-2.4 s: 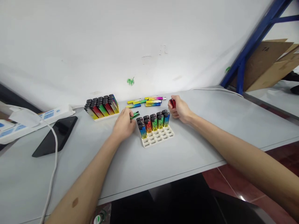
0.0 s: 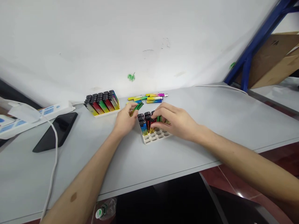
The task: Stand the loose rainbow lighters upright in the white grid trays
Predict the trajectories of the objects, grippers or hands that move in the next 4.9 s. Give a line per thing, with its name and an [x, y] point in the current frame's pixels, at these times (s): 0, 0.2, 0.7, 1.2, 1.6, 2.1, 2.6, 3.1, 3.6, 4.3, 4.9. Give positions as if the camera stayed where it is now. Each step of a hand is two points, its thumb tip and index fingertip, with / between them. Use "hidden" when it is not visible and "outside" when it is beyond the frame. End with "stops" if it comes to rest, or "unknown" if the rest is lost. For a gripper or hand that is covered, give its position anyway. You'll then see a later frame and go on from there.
green and gold lighter: [138, 108] [138, 105] [148, 106] [152, 106] [177, 95] [177, 96] [177, 97] [175, 99] [177, 94] [159, 122] [157, 124]
magenta and gold lighter: [160, 95] [160, 95] [160, 95] [160, 95] [160, 95] [163, 94] [160, 99] [152, 102] [147, 107] [144, 98] [139, 96]
silver and gold lighter: hidden hidden hidden hidden hidden hidden hidden hidden hidden [141, 99] [134, 100]
left hand: [137, 111]/[138, 105] [138, 109]/[138, 103] [145, 118]/[143, 109] [144, 119]/[146, 111] [142, 108]/[142, 108] [161, 104]/[164, 95] [160, 106]/[162, 99] [151, 107]/[153, 101] [149, 109]/[147, 106] [144, 100]/[143, 100] [142, 100]/[141, 102]
right hand: [153, 124]/[154, 121] [152, 125]/[153, 122] [157, 106]/[156, 106] [154, 105]/[155, 107] [180, 85]/[176, 88] [179, 84]/[177, 99] [178, 86]/[179, 99] [175, 89]/[175, 102] [178, 88]/[174, 91] [159, 121]/[160, 116] [159, 118]/[159, 116]

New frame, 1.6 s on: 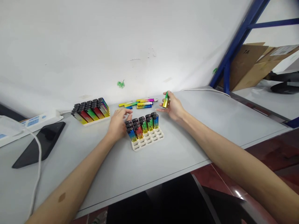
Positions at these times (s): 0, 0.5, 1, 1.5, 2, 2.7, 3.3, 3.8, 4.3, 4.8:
green and gold lighter: [166, 100] [166, 102] [166, 102] [163, 104] [162, 101] [148, 128] stops
magenta and gold lighter: [150, 100] [153, 100] [151, 104] [143, 108] [138, 113] [134, 104] [129, 104] [143, 110] [167, 104] [167, 105]
silver and gold lighter: hidden hidden hidden hidden hidden [131, 106] [123, 107] [134, 111] [130, 110] [130, 111]
left hand: [132, 115]/[132, 114] [152, 109]/[154, 100] [151, 111]/[152, 105] [141, 113]/[143, 107] [140, 115]/[139, 112] [134, 107]/[133, 107] [131, 108]/[130, 109] [142, 114]/[141, 116] [136, 112]/[137, 112] [135, 113]/[136, 114]
right hand: [167, 91]/[164, 94] [166, 91]/[165, 104] [165, 93]/[166, 105] [163, 96]/[163, 108] [159, 97]/[158, 99] [147, 128]/[148, 123] [146, 125]/[147, 123] [147, 112]/[146, 109] [163, 95]/[165, 101] [164, 96]/[165, 108]

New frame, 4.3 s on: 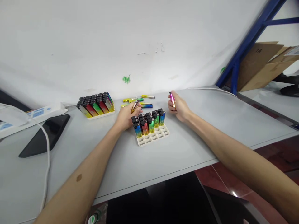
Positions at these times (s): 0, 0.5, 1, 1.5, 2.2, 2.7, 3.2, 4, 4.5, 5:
magenta and gold lighter: [173, 101] [173, 103] [174, 102] [172, 103] [171, 100] [159, 122] stops
silver and gold lighter: [135, 106] [135, 107] [135, 107] [135, 107] [134, 105] [134, 106] [135, 105] [167, 102] [172, 102] [173, 101]
blue and gold lighter: [140, 111] [140, 111] [140, 111] [140, 111] [140, 111] [140, 111] [140, 111] [135, 112] [138, 111] [131, 103]
left hand: [141, 108]/[142, 108] [140, 108]/[140, 110] [140, 108]/[138, 113] [140, 108]/[137, 113] [139, 105]/[139, 108] [136, 111]/[138, 108] [139, 110]/[139, 104] [140, 109]/[140, 105] [137, 113]/[139, 111] [134, 110]/[134, 102]
right hand: [169, 92]/[171, 97] [171, 92]/[171, 104] [171, 97]/[173, 104] [169, 97]/[172, 106] [170, 96]/[170, 100] [159, 123]/[161, 116] [159, 117]/[159, 111] [164, 93]/[169, 99] [171, 93]/[174, 105] [171, 93]/[175, 105]

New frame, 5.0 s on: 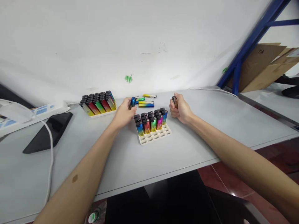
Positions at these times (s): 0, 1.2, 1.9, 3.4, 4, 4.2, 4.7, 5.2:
silver and gold lighter: [175, 101] [166, 119] stops
blue and gold lighter: [133, 102] [132, 103] [136, 103] [173, 102] [173, 103] [174, 102] [181, 106] [145, 131]
silver and gold lighter: [147, 102] [147, 102] [147, 102] [148, 102] [149, 106] [142, 109] stops
green and gold lighter: [140, 100] [140, 100] [140, 100] hidden [141, 106] [136, 105] stops
silver and gold lighter: [149, 96] [149, 96] [149, 96] [150, 95] [149, 102] stops
left hand: [136, 109]/[136, 101] [134, 109]/[134, 101] [137, 110]/[136, 103] [153, 105]/[150, 99] [146, 104]/[146, 101] [130, 106]/[135, 103] [129, 115]/[130, 112] [126, 109]/[128, 110]
right hand: [173, 93]/[177, 105] [168, 118]/[171, 111] [167, 124]/[173, 117] [171, 94]/[174, 105] [171, 96]/[174, 105] [173, 94]/[173, 105] [176, 108]/[176, 103] [143, 135]/[141, 129]

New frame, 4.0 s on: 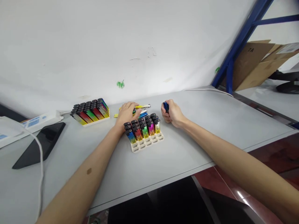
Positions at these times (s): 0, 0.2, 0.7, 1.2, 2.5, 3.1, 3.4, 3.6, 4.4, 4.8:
blue and gold lighter: [166, 107] [167, 106] [171, 111] [136, 138] [133, 140] stops
blue and gold lighter: hidden [129, 115] [128, 118] [125, 113] [168, 103] [165, 107] [164, 107] [164, 108] [174, 105] [157, 123]
blue and gold lighter: [143, 115] [141, 116] [141, 116] [141, 116] [141, 116] [133, 119] [133, 119] [133, 119] [135, 118] [134, 121]
silver and gold lighter: [142, 112] [135, 116] stops
left hand: [139, 109]/[139, 106] [123, 112]/[129, 109] [123, 122]/[124, 118] [119, 116]/[122, 117] [131, 125]/[137, 120] [127, 124]/[129, 121] [128, 124]/[130, 121] [128, 123]/[131, 119] [130, 120]/[132, 119] [128, 122]/[132, 121]
right hand: [164, 100]/[167, 110] [165, 98]/[166, 109] [164, 115]/[166, 109] [135, 143]/[132, 137] [162, 92]/[162, 97] [161, 101]/[165, 111] [162, 99]/[164, 111] [161, 102]/[165, 111] [164, 105]/[169, 104] [147, 132]/[155, 119]

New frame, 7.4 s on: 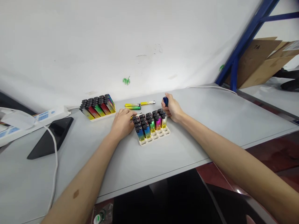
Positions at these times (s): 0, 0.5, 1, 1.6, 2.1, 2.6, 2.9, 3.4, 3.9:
blue and gold lighter: [166, 102] [166, 101] [171, 108] [154, 127] stops
silver and gold lighter: [136, 115] [133, 114] [131, 113] [131, 113] [131, 112] [139, 112] [145, 112] [167, 102] [169, 103]
left hand: [133, 121]/[137, 117] [132, 118]/[132, 113] [133, 116]/[132, 110] [135, 114]/[134, 110] [134, 117]/[132, 110] [142, 114]/[137, 111] [141, 117]/[141, 113] [133, 115]/[133, 107] [131, 119]/[136, 114]
right hand: [164, 94]/[166, 104] [166, 92]/[163, 103] [166, 101]/[166, 97] [153, 129]/[154, 125] [155, 107]/[158, 112] [150, 111]/[148, 108] [149, 109]/[151, 109] [166, 92]/[162, 99] [168, 88]/[166, 104]

